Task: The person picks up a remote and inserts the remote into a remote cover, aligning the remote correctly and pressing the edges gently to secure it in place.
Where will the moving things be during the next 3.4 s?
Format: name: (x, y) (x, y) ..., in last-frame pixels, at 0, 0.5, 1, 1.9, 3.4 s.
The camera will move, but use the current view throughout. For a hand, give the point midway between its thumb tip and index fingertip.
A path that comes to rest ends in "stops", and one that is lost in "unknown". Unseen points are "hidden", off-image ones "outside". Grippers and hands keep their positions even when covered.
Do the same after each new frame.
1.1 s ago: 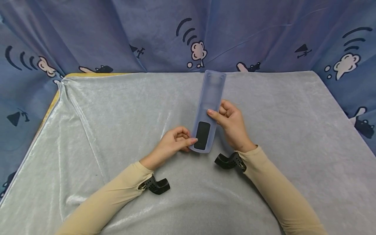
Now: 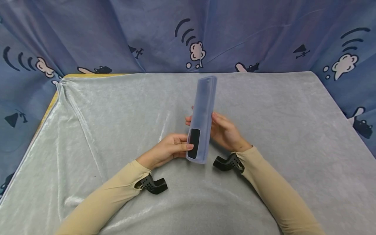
remote control in a translucent blue cover: (202, 119) (199, 118) (196, 124) (189, 123) (190, 124)
left hand: (203, 145) (196, 131) (198, 134) (189, 128) (188, 130)
right hand: (207, 109) (206, 112) (204, 118) (202, 122) (204, 122)

